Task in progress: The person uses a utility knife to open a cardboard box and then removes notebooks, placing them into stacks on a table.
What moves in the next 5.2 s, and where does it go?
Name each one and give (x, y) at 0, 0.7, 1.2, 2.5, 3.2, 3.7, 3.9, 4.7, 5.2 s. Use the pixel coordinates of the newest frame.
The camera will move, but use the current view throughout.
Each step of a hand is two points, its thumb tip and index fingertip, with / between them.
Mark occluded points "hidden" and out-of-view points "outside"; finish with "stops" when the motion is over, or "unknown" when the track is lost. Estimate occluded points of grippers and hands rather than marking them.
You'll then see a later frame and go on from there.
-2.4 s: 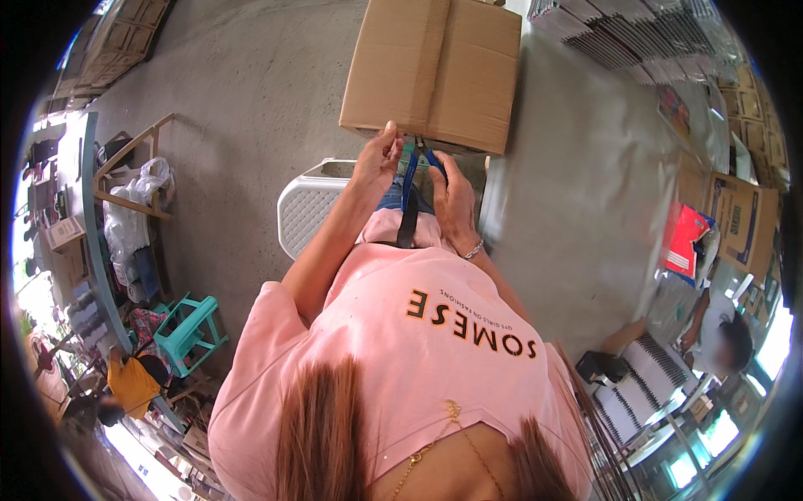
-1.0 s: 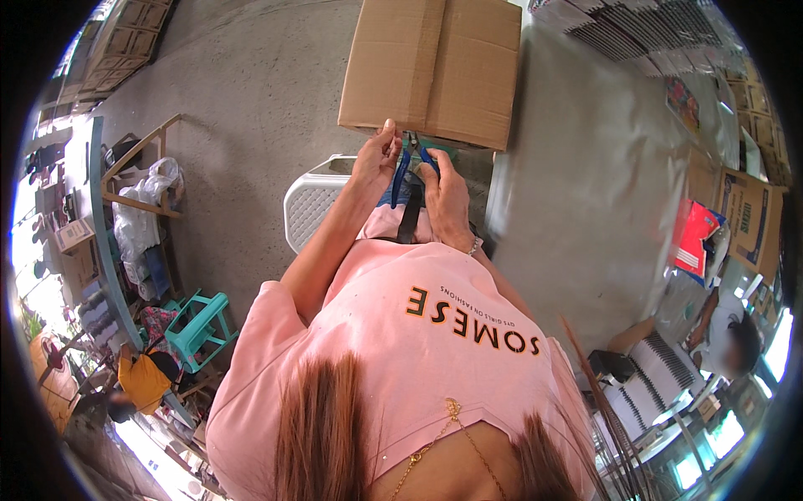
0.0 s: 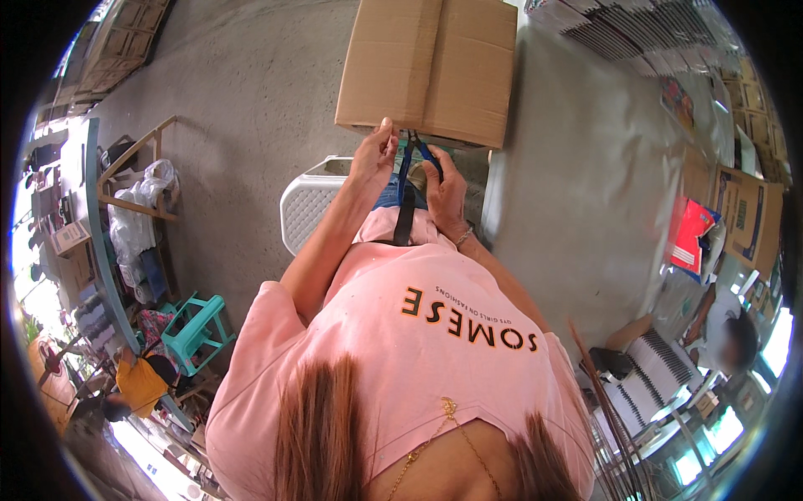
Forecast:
blue-handled cutting pliers: (415, 152) (411, 155) (412, 152) (418, 156) (420, 155) (468, 140) (509, 54) outside outside
left hand: (385, 121)/(387, 122) (386, 121)/(387, 124) (385, 116)/(386, 121) (387, 116)/(389, 122) (389, 117)/(389, 122) (405, 91)/(405, 105) (416, 1)/(415, 0) outside (425, 0)/outside
right hand: (425, 161)/(430, 147) (433, 155)/(421, 153) (423, 139)/(422, 143) (427, 152)/(423, 158) (429, 147)/(433, 144) (480, 135)/(472, 141) (508, 59)/(511, 56) outside outside

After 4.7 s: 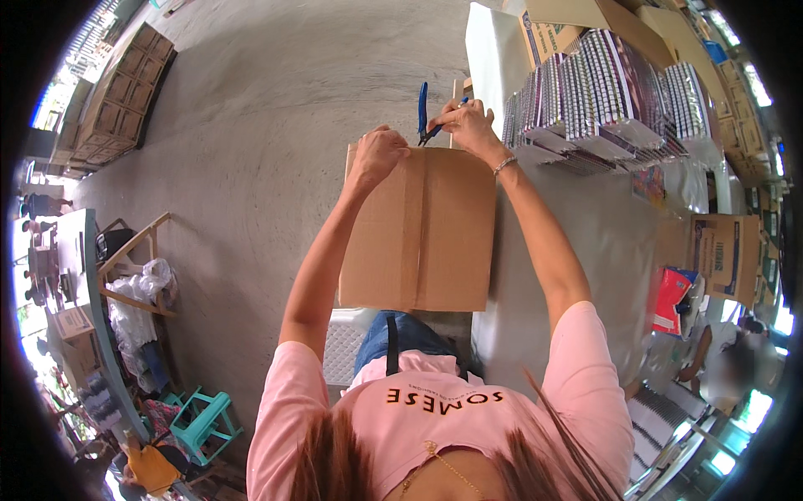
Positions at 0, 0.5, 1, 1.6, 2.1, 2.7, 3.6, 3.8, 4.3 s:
blue-handled cutting pliers: (427, 123) (419, 124) (428, 124) (429, 112) (415, 120) (422, 126) (434, 121) (455, 113) (501, 288)
left hand: (407, 150)/(405, 145) (404, 150)/(403, 146) (401, 153)/(400, 146) (396, 151)/(394, 147) (395, 143)/(390, 147) (413, 154)/(401, 150) (432, 160)/(412, 152) (421, 152)/(412, 142) (389, 292)/(382, 274)
right hand: (447, 130)/(430, 128) (431, 125)/(420, 119) (435, 106)/(431, 104) (439, 105)/(438, 114) (428, 103)/(431, 110) (443, 105)/(443, 113) (456, 98)/(457, 103) (461, 119)/(467, 118) (505, 294)/(507, 292)

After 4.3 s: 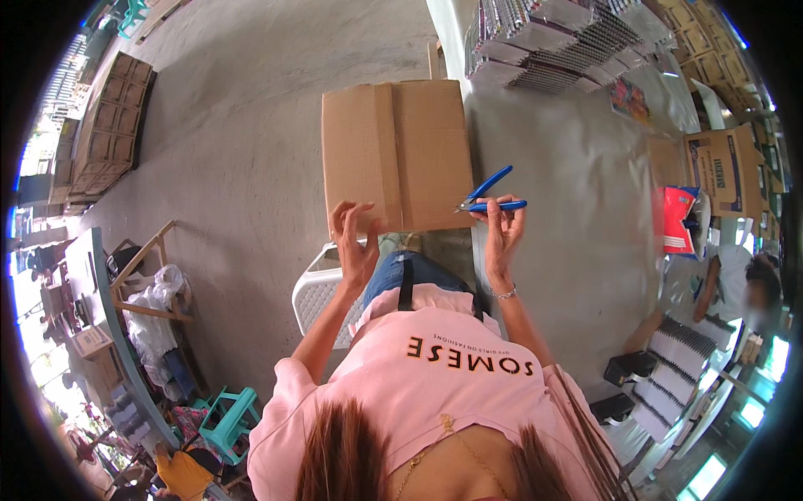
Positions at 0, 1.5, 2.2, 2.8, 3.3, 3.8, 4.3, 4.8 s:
blue-handled cutting pliers: (487, 197) (488, 203) (423, 78) (418, 70) (417, 101) (417, 74) (418, 82) (415, 119)
left hand: (379, 222)/(369, 204) (391, 69)/(379, 77) (384, 83)/(384, 79) stops
right hand: (492, 201)/(494, 200) (486, 217)/(491, 213) (409, 92)/(419, 87) (412, 78)/(422, 78) (414, 113)/(420, 112) (412, 84)/(420, 86) (413, 93)/(417, 92) (413, 130)/(419, 130)

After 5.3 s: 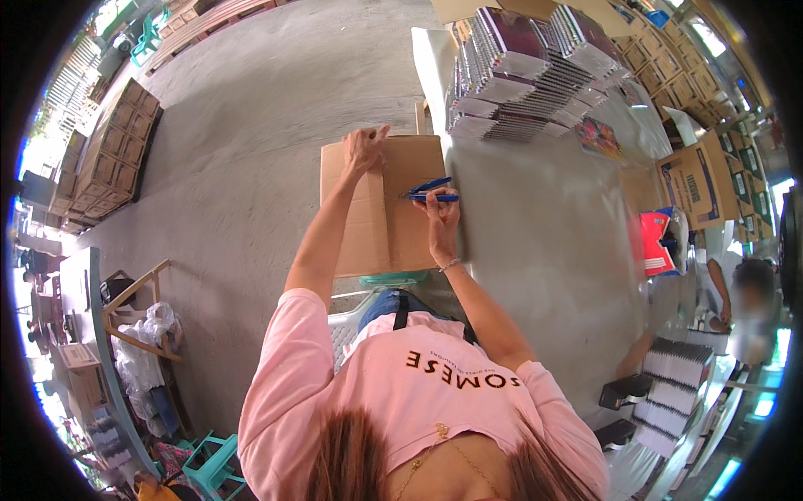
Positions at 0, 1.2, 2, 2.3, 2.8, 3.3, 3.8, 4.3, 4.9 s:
brown cardboard box: (388, 204) (383, 207) (384, 207) (386, 206) (385, 207) (383, 226) (381, 203) (382, 215) (388, 226)
blue-handled cutting pliers: (428, 193) (419, 192) (422, 191) (422, 190) (421, 186) (424, 188) (499, 244) (470, 243) (526, 252)
left hand: (388, 127)/(375, 143) (381, 140)/(376, 143) (380, 264)/(391, 235) (376, 268)/(384, 245) (378, 273)/(388, 256) (350, 261)/(331, 252) (317, 237)/(297, 231) (406, 220)/(412, 230) (508, 223)/(497, 185)
right hand: (430, 191)/(434, 193) (423, 193)/(424, 194) (427, 190)/(427, 190) (425, 188)/(427, 187) (425, 185)/(427, 183) (430, 184)/(432, 183) (509, 236)/(504, 235) (451, 254)/(451, 248) (526, 249)/(522, 247)

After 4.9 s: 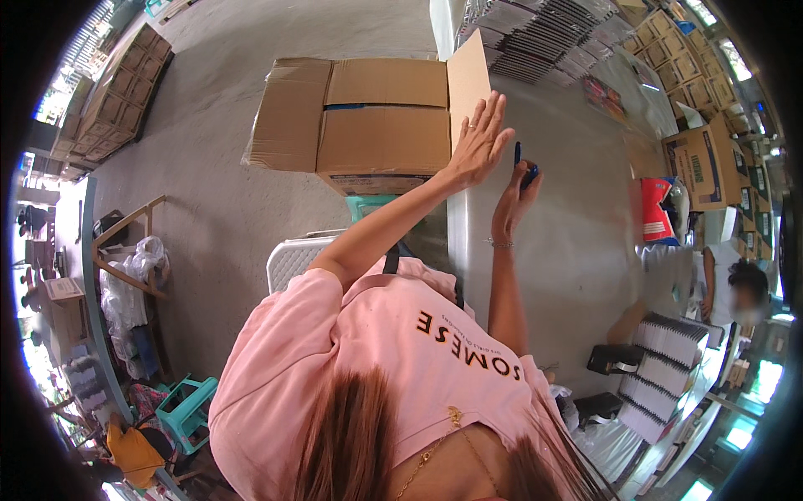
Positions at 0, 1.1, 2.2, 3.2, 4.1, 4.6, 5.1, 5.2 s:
blue-handled cutting pliers: (523, 168) (428, 244) (481, 238) (483, 241) (482, 257) (478, 268) stops
clear plastic sheets: hidden (408, 128) (408, 128) (412, 118) (404, 108) (400, 109) (384, 46) (370, 31)
left hand: (507, 133)/(498, 100) (404, 246)/(415, 207) (407, 64)/(390, 35) (411, 97)/(378, 76) (423, 162)/(433, 139) (418, 155)/(424, 136) (360, 39)/(355, 29) (321, 11)/outside
right hand: (524, 162)/(520, 165) (418, 220)/(419, 214) (479, 227)/(482, 227) (481, 230)/(486, 228) (479, 244)/(485, 241) (476, 251)/(484, 250) (478, 248)/(482, 247) (479, 246)/(482, 242)

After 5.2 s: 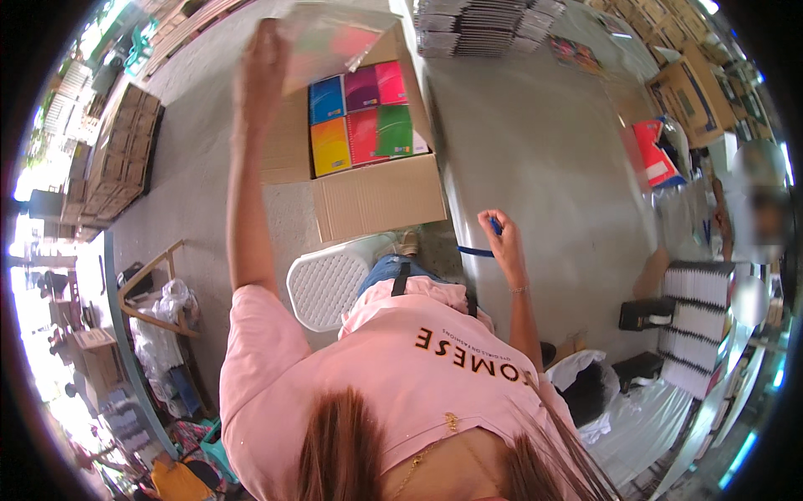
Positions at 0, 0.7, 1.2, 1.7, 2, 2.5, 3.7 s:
blue-handled cutting pliers: (486, 239) (597, 346) (639, 461) (595, 441) (609, 440) (598, 333) (599, 322)
clear plastic sheets: (329, 40) (589, 277) (668, 434) (612, 419) (622, 427) hidden hidden
left hand: (282, 33)/(276, 23) (584, 217)/(588, 196) (535, 190)/(561, 153) (473, 187)/(491, 154) (486, 190)/(504, 156) (472, 213)/(489, 176) (372, 247)/(367, 216)
right hand: (481, 219)/(484, 215) (602, 325)/(612, 316) (655, 456)/(652, 461) (605, 441)/(603, 446) (620, 433)/(625, 435) (611, 325)/(617, 324) (497, 268)/(505, 256)

